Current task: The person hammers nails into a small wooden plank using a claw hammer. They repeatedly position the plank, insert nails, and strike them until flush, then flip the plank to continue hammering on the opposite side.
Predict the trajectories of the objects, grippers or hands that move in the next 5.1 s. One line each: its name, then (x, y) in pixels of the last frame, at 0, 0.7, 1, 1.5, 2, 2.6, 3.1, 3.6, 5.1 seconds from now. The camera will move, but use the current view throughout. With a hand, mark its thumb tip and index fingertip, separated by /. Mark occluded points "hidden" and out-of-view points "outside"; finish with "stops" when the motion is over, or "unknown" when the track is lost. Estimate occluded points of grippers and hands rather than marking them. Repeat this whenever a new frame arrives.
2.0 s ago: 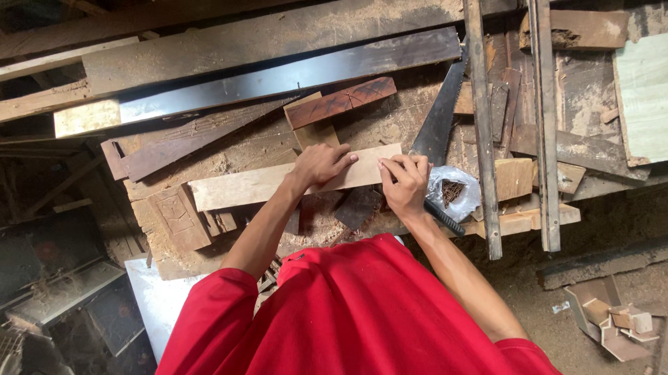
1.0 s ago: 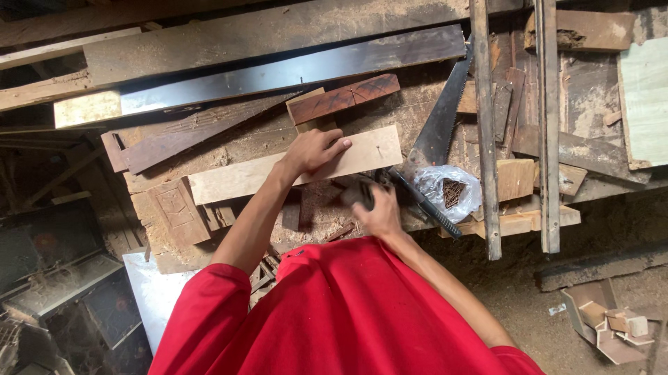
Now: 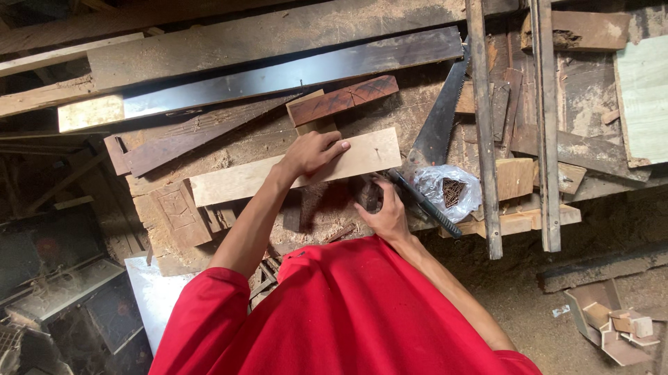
light wooden plank: (295, 168) (295, 168) (296, 166) (293, 163) (274, 155) (280, 157) (286, 160) (282, 158) (278, 162)
dark wooden block: (369, 195) (365, 190) hidden hidden hidden hidden hidden hidden (387, 159)
left hand: (348, 143)/(335, 151) (356, 169)/(342, 147) (357, 169)/(330, 160) (360, 161)/(335, 155) (359, 158)/(327, 155) (359, 158)/(329, 154) (360, 158)/(334, 156) (359, 161)/(329, 157) (346, 150)/(327, 144)
right hand: (357, 206)/(376, 180) (350, 204)/(358, 171) (366, 170)/(379, 145) (365, 178)/(376, 135) (371, 175)/(381, 137) (366, 180)/(378, 144) (364, 173)/(369, 148) (365, 174)/(371, 140) (373, 165)/(382, 141)

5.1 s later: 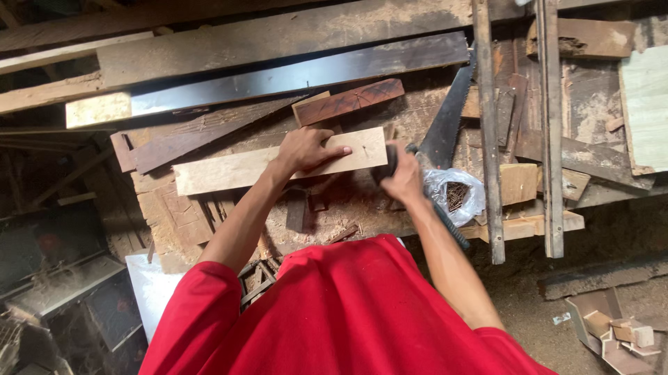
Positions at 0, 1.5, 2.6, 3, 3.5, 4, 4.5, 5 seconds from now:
claw hammer with black handle: (443, 216) hidden (437, 179) (411, 191) (412, 194) (416, 192) (422, 194) (422, 182)
left hand: (348, 153)/(329, 147) (369, 172)/(338, 169) (367, 169)/(339, 165) stops
right hand: (375, 168)/(384, 145) (378, 180)/(378, 150) (425, 192)/(425, 195) (409, 203)/(415, 206) (412, 211)/(416, 202) (413, 205)/(409, 221) (425, 195)/(418, 215) (426, 196)/(421, 211)

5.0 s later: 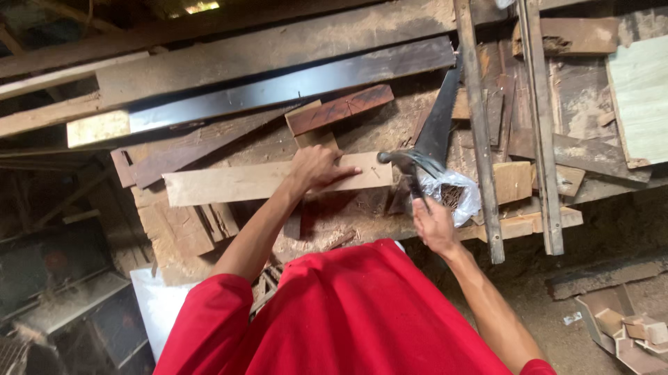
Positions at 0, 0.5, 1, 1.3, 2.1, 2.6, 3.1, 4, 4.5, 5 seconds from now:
claw hammer with black handle: (415, 185) (418, 193) (404, 191) (399, 195) (399, 196) (398, 193) (411, 186) (414, 197) (403, 199) (441, 185)
right hand: (420, 199)/(417, 214) (414, 212)/(417, 202) (403, 206)/(411, 201) (405, 207)/(411, 200) (404, 204)/(409, 193) (401, 203)/(412, 204) (409, 203)/(417, 201) (405, 212)/(412, 210) (399, 212)/(410, 214) (437, 198)/(437, 208)

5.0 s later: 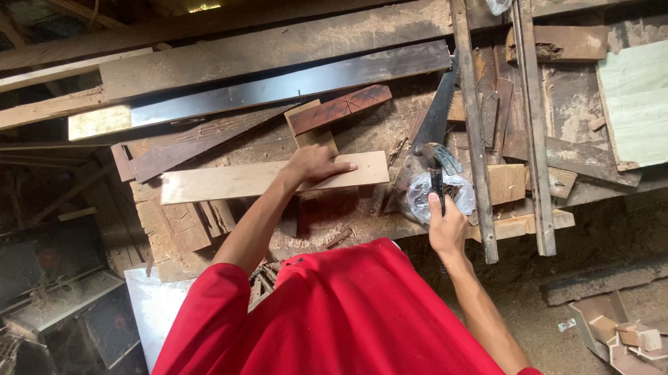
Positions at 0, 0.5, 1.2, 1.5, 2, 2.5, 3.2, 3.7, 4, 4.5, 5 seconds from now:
light wooden plank: (276, 177) (290, 187) (301, 184) (298, 185) (304, 183) (324, 174) (305, 189) (349, 156) (350, 156) (341, 159) (347, 164)
claw hammer with black handle: (436, 182) (417, 194) (416, 160) (419, 172) stops
dark wooden block: hidden (386, 191) (395, 168) (393, 164) (404, 182) (411, 189) hidden hidden hidden hidden hidden
left hand: (353, 168)/(332, 171) (364, 158)/(358, 179) (362, 136)/(349, 165) (360, 137)/(347, 164) (363, 153)/(358, 166) (316, 200)/(308, 160) (297, 207)/(289, 173) (266, 194)/(238, 175) (256, 194)/(254, 192) (244, 201)/(240, 194) (243, 209)/(255, 205)
right hand: (433, 195)/(432, 206) (416, 185)/(411, 203) (412, 155)/(418, 155) (400, 146)/(397, 129) (387, 151)/(384, 133) (415, 167)/(414, 135) (401, 148)/(399, 136) (431, 113)/(426, 104) (438, 102)/(446, 87) (295, 214)/(304, 209) (279, 219)/(278, 206)

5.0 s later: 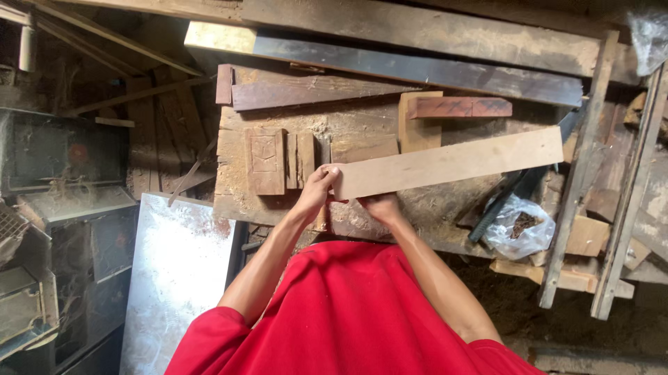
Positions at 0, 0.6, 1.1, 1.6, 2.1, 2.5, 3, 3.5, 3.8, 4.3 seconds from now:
light wooden plank: (447, 164) (443, 161) (440, 162) (442, 163) (440, 164) (436, 165) (431, 160) (460, 154) (443, 163) (395, 161)
claw hammer with black handle: (499, 200) (499, 200) (499, 200) (499, 200) (503, 195) (471, 187) stops
clear plastic bag of nails: (519, 227) (519, 227) (519, 227) (519, 227) (519, 227) (511, 225) (521, 220) (529, 214) (526, 219) (526, 221)
left hand: (334, 169)/(342, 169) (339, 179)/(338, 171) (339, 185)/(339, 176) (334, 184)/(340, 183) (336, 180)/(343, 181) (333, 180)/(340, 180) (325, 181)/(322, 184) (394, 182)/(376, 137) (453, 185)/(462, 139) (401, 175)/(421, 139)
right hand: (355, 191)/(356, 179) (352, 194)/(352, 183) (363, 205)/(364, 203) (478, 213)/(497, 215) (479, 214)/(481, 212) (482, 208)/(481, 210) (474, 211)/(472, 213) (511, 205)/(513, 203) (502, 203)/(504, 201) (482, 189)/(506, 168)

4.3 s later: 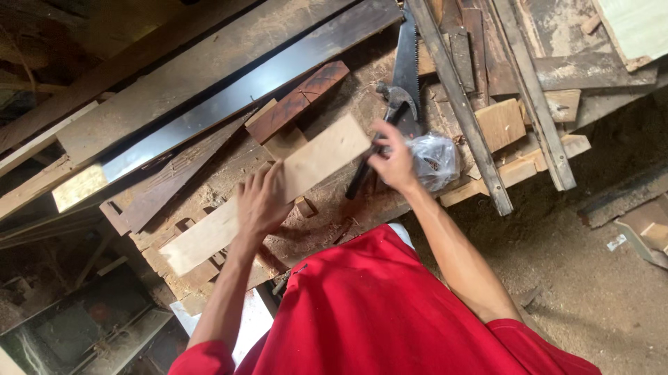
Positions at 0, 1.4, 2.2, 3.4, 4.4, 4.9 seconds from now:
light wooden plank: (267, 195) (217, 194) (212, 197) stops
claw hammer with black handle: (376, 146) (357, 172) (357, 169) (333, 173) (329, 174) (322, 171)
dark wooden block: hidden (310, 207) (303, 208) (303, 208) (303, 208) (299, 214)
hand saw: (405, 81) (405, 81) (387, 114) (405, 105) (416, 104) (416, 120)
clear plastic bag of nails: (430, 161) (430, 161) (431, 161) (443, 158) (448, 161) (448, 163)
left hand: (287, 198)/(277, 159) (302, 200)/(302, 158) (364, 194)/(363, 175) (343, 184)/(325, 176) (336, 182)/(320, 172) (320, 211)/(318, 195)
right hand: (367, 157)/(375, 122) (351, 171)/(360, 175) (378, 152)/(409, 134) (384, 156)/(431, 119) (393, 131)/(394, 135) (360, 154)/(354, 156)

